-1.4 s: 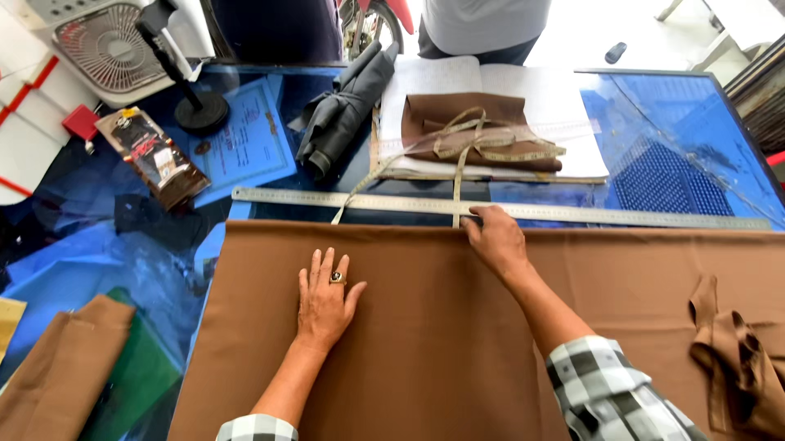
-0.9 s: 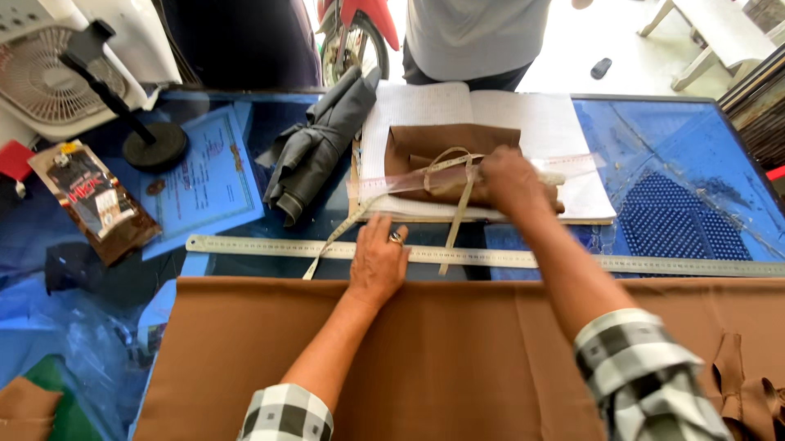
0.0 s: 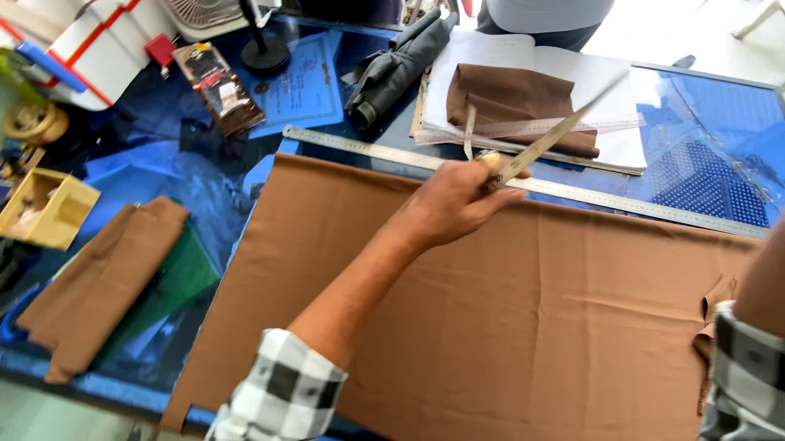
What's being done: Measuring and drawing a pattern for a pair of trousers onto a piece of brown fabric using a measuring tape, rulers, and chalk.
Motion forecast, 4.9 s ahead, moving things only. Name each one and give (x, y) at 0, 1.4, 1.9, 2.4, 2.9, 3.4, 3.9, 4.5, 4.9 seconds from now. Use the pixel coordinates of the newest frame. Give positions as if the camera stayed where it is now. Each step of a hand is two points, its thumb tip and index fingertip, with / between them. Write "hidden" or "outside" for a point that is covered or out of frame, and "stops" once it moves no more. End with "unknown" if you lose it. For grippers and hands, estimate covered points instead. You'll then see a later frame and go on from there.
cream measuring tape: (521, 159) (377, 421) (341, 404) (255, 247) (303, 253) (298, 248) (297, 241) (295, 241) (287, 251)
left hand: (517, 196)/(475, 197) (389, 318)/(370, 311) (337, 360)/(342, 357) (251, 312)/(269, 329) (310, 185)/(312, 189) (310, 177)/(312, 181) (308, 173)/(311, 177) (307, 173)/(307, 179) (280, 239)/(278, 242)
right hand: (575, 88)/(563, 103) (369, 434)/outside (371, 360)/(371, 347) (278, 170)/(277, 169) (315, 177)/(317, 172) (328, 171)/(326, 169) (330, 174)/(323, 165) (334, 179)/(324, 165) (336, 178)/(325, 167)

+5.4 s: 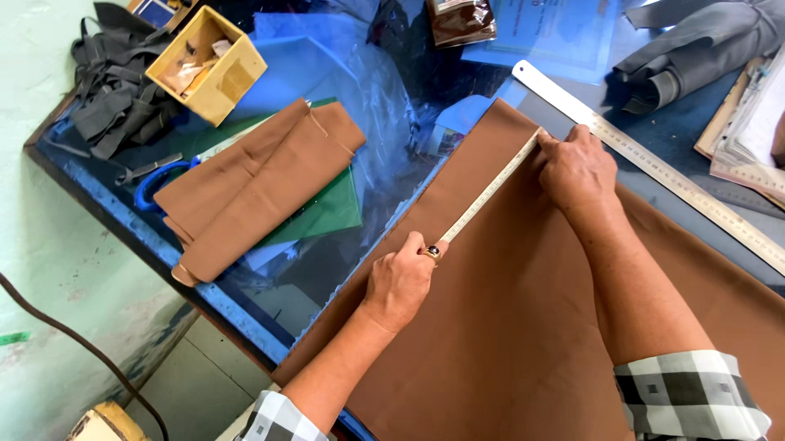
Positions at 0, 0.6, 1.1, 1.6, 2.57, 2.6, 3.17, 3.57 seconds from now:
cream measuring tape: (478, 202) (478, 203) (433, 255) (405, 289) (391, 301) (392, 298) outside outside
left hand: (435, 256)/(428, 255) (430, 266)/(431, 264) (370, 336)/(371, 310) (307, 410)/(308, 411) (302, 422)/(306, 430) (301, 422)/(304, 430) outside outside
right hand: (549, 151)/(535, 135) (477, 252)/(458, 234) (472, 253)/(454, 248) (429, 260)/(451, 241) (425, 253)/(449, 229) (424, 252)/(449, 229) outside outside

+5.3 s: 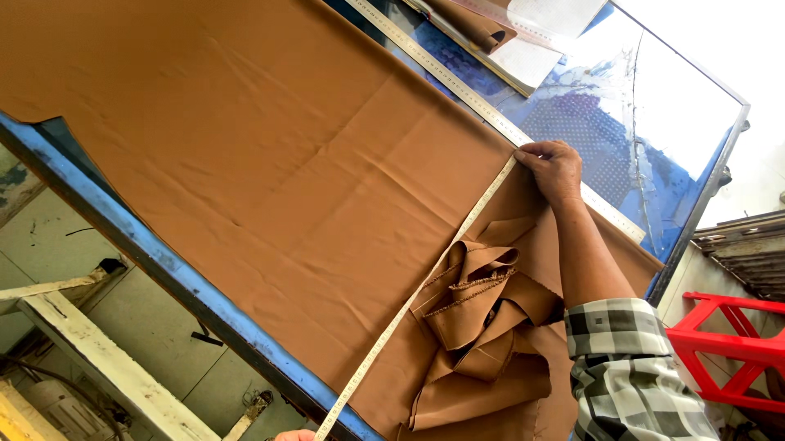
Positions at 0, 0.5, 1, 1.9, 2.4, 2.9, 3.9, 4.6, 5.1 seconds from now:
cream measuring tape: (411, 300) (412, 291) (395, 303) (407, 305) (412, 293) (415, 290) (459, 235) (462, 231) (446, 252)

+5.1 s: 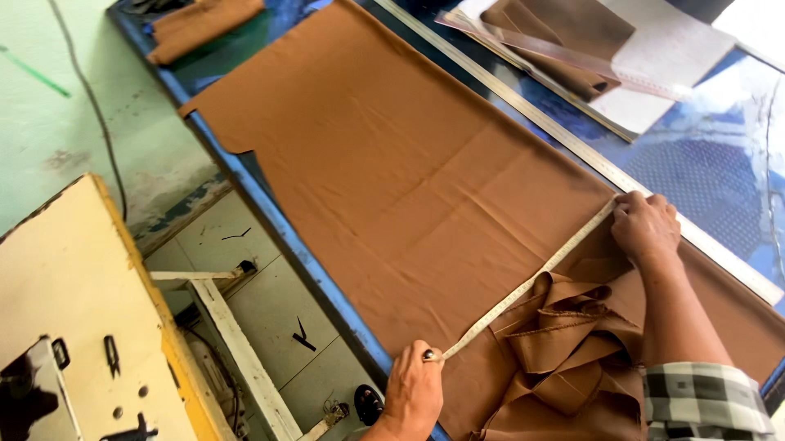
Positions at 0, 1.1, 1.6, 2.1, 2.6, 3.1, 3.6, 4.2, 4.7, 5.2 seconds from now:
cream measuring tape: (527, 284) (402, 67) (546, 71) (524, 95) stops
crumpled brown fabric offcuts: (570, 343) (570, 343) (570, 343) (615, 368) outside outside outside outside hidden hidden
left hand: (444, 366)/(438, 361) outside (479, 42)/(469, 34) (514, 283)/(545, 262) (542, 355)/(595, 354) (510, 377)/(554, 358) (493, 381)/(542, 364) (498, 371)/(541, 343) (351, 203)/(360, 167) (279, 134)/(279, 125)
right hand: (626, 207)/(618, 195) (553, 72)/(579, 68) (530, 132)/(558, 135) (598, 368)/(626, 364) outside (591, 429)/outside (543, 405)/(604, 410) outside (496, 335)/(540, 326) (385, 220)/(385, 199)

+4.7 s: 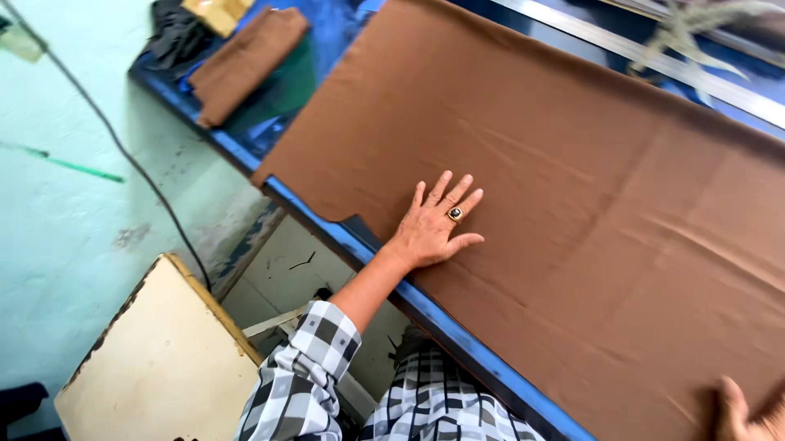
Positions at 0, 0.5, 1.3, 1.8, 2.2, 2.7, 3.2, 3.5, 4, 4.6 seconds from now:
chalk-marked brown trouser panel: (249, 64) (249, 64) (249, 64) (241, 62) (269, 84) (316, 98) (414, 158) (403, 161) (399, 166) (421, 163)
left hand: (483, 241)/(485, 194) (362, 169)/(357, 158) (291, 163)/(287, 169) (240, 94)/(215, 69) (235, 88)/(228, 85) (276, 70)/(277, 74) (395, 179)/(390, 158) (333, 141)/(334, 141) (308, 141)/(314, 137) (319, 143)/(312, 136)
right hand: (719, 375)/outside (526, 251)/(519, 225) (324, 168)/(330, 167) (275, 107)/(278, 107) (260, 79)/(276, 85) (332, 78)/(350, 54) (427, 176)/(435, 164) (384, 181)/(391, 180) (469, 200)/(478, 195) (389, 168)/(392, 163)

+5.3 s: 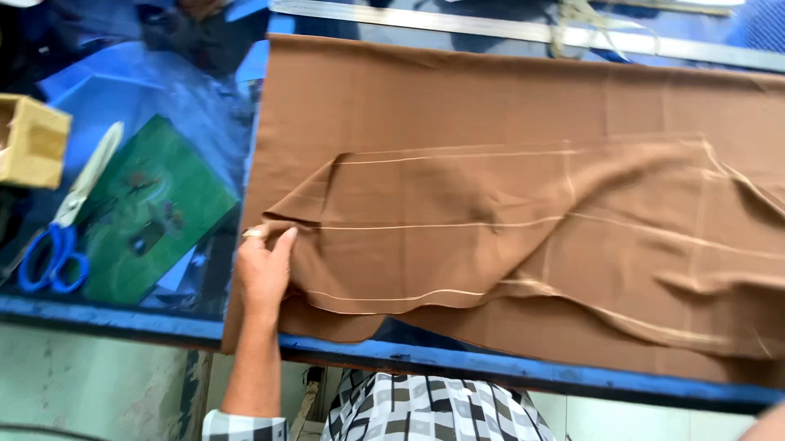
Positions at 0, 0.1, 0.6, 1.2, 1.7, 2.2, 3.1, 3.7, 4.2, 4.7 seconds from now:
chalk-marked brown trouser panel: (540, 233) (523, 237) (432, 243) (391, 227) (382, 224) (375, 223) (386, 229) (412, 229) stops
left hand: (295, 228)/(277, 225) (293, 228)/(278, 224) (273, 283)/(240, 262) (261, 277)/(227, 252) (252, 268)/(224, 249) (288, 259)/(286, 263) (270, 202)/(279, 213) (266, 190)/(257, 191) (268, 179)/(260, 181) (268, 179)/(257, 182)

